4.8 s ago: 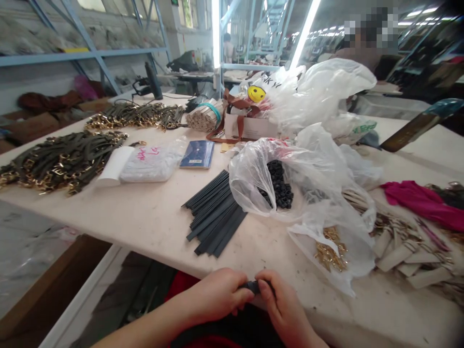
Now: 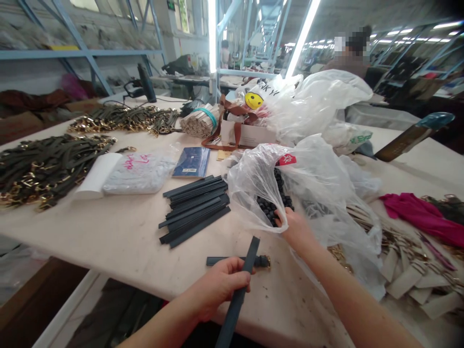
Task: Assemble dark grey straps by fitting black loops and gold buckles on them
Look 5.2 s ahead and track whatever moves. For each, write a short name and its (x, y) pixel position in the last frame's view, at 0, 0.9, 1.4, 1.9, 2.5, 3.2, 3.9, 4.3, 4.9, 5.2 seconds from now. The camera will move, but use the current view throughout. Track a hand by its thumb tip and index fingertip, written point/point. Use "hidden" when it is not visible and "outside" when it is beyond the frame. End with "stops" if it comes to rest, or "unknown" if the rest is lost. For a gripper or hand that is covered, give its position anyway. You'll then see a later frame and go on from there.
dark grey strap: (239, 293) (241, 326) (253, 276) (255, 281) (263, 285) (264, 298) (266, 284) (265, 290) (267, 290) (262, 289)
small black loop: hidden (274, 266) (269, 275) (272, 276) (275, 276) (266, 297) hidden hidden hidden hidden
left hand: (250, 284)/(253, 276) (256, 323)/(265, 296) (249, 289)/(257, 287) (252, 292)/(257, 296) (262, 294)/(262, 301) (267, 310)/(266, 324) (264, 292)/(264, 301) (268, 302)/(261, 314) (265, 301)/(265, 312) (261, 301)/(261, 317)

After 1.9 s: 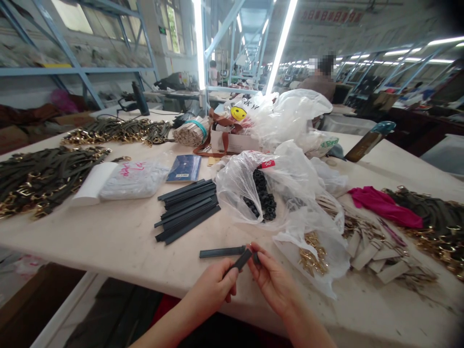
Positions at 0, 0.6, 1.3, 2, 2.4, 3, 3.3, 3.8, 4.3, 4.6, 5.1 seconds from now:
dark grey strap: (241, 262) (247, 264) (247, 271) (249, 263) (249, 268) (250, 267) (245, 265) (253, 267) (254, 268) (252, 271) (252, 277)
small black loop: (255, 257) (256, 255) (248, 270) hidden hidden hidden hidden hidden hidden hidden hidden
gold buckle: hidden hidden hidden hidden hidden (267, 256) (265, 257) (250, 267) (249, 269) (245, 277) (243, 278)
left hand: (238, 270)/(243, 275) (246, 270)/(247, 278) (248, 279)/(249, 292) (247, 267)/(249, 278) (251, 275)/(246, 288) (248, 274)/(250, 286) (244, 273)/(245, 288) (248, 277)/(253, 287) (252, 279)/(250, 284) (253, 282)/(245, 288) (252, 285)/(238, 291)
right hand: (257, 253)/(257, 246) (261, 247)/(251, 240) (253, 267)/(252, 269) (294, 247)/(287, 245) (284, 236)/(284, 236) (272, 253)/(271, 254) (266, 258)/(264, 252) (253, 268)/(253, 270) (251, 273)/(250, 276) (255, 274)/(248, 284) (252, 284)/(247, 284)

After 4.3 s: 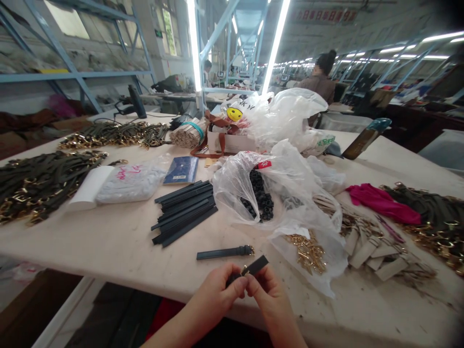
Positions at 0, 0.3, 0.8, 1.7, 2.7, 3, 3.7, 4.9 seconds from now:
dark grey strap: (250, 270) (248, 279) (247, 289) (236, 251) (241, 275) (236, 273) (217, 289) (245, 309)
gold buckle: (245, 271) (241, 278) (239, 280) (231, 264) hidden hidden (238, 276) hidden
small black loop: hidden hidden hidden hidden (249, 259) (244, 263) (242, 282) hidden
left hand: (247, 280)/(246, 286) (248, 283)/(241, 290) (248, 287)/(234, 293) (241, 266)/(239, 268) (241, 267)/(238, 274) (240, 272)/(243, 272) (234, 279)/(231, 273) (237, 315)/(246, 296)
right hand: (247, 275)/(246, 278) (251, 275)/(244, 286) (247, 286)/(243, 286) (264, 215)/(261, 217) (253, 255)/(251, 259) (248, 260)/(243, 259) (243, 276)/(235, 276) (249, 302)/(244, 306)

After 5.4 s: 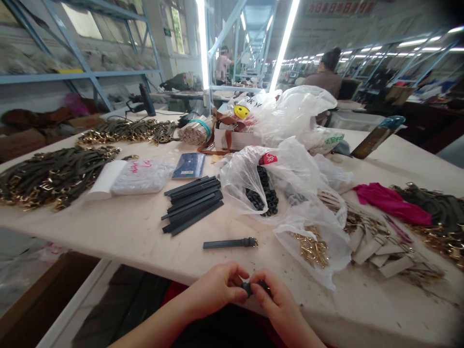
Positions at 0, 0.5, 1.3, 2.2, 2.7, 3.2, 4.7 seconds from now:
dark grey strap: (246, 287) (240, 248) (227, 240) stops
dark grey strap: hidden hidden (215, 221) (227, 259) (242, 246) (243, 254) (249, 260)
small black loop: hidden hidden hidden hidden (260, 237) (255, 245) hidden
left hand: (243, 297)/(249, 284) (242, 256)/(240, 260) (206, 226)/(209, 227) (233, 252)/(237, 244) (239, 252)/(236, 254) (236, 261)/(233, 265) (252, 269)/(250, 272)
right hand: (253, 284)/(251, 289) (248, 251)/(243, 251) (266, 216)/(261, 215) (270, 213)/(267, 211) (262, 236)/(262, 241) (257, 245)/(257, 242) (302, 230)/(299, 231)

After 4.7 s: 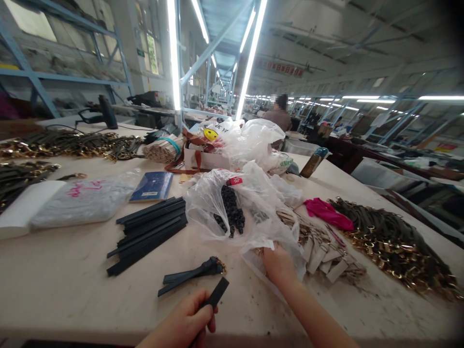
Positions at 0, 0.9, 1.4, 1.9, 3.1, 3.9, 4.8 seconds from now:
dark grey strap: (214, 297) hidden hidden (208, 283) (216, 292) (217, 300) (206, 287)
gold buckle: hidden hidden hidden (222, 278) (208, 297) (208, 305) hidden

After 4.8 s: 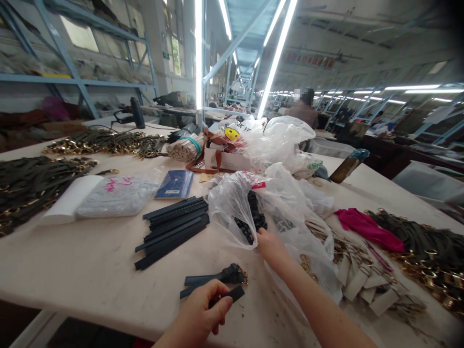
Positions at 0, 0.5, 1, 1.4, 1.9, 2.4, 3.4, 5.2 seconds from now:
dark grey strap: (206, 278) (206, 278) (206, 278) (206, 278) (206, 278) (206, 278) (206, 278) outside
dark grey strap: (211, 281) (211, 281) (211, 281) (211, 281) (211, 281) (211, 281) (211, 281) outside
dark grey strap: (229, 297) (230, 304) (230, 295) (228, 299) (222, 311) (225, 328) (244, 347) outside
gold buckle: hidden hidden hidden (229, 298) (230, 305) (244, 320) hidden hidden
small black loop: hidden hidden (241, 289) (240, 290) (237, 313) hidden hidden hidden
left hand: (232, 299)/(227, 303) (233, 308)/(226, 311) (230, 299)/(227, 305) (231, 309)/(237, 294) (228, 312)/(229, 288) (233, 338)/(233, 330) outside/(242, 334) outside
right hand: (257, 240)/(254, 243) (256, 242)/(252, 246) (242, 291)/(243, 288) (239, 293)/(239, 294) (242, 304)/(240, 310) (240, 330)/(248, 336) outside unknown

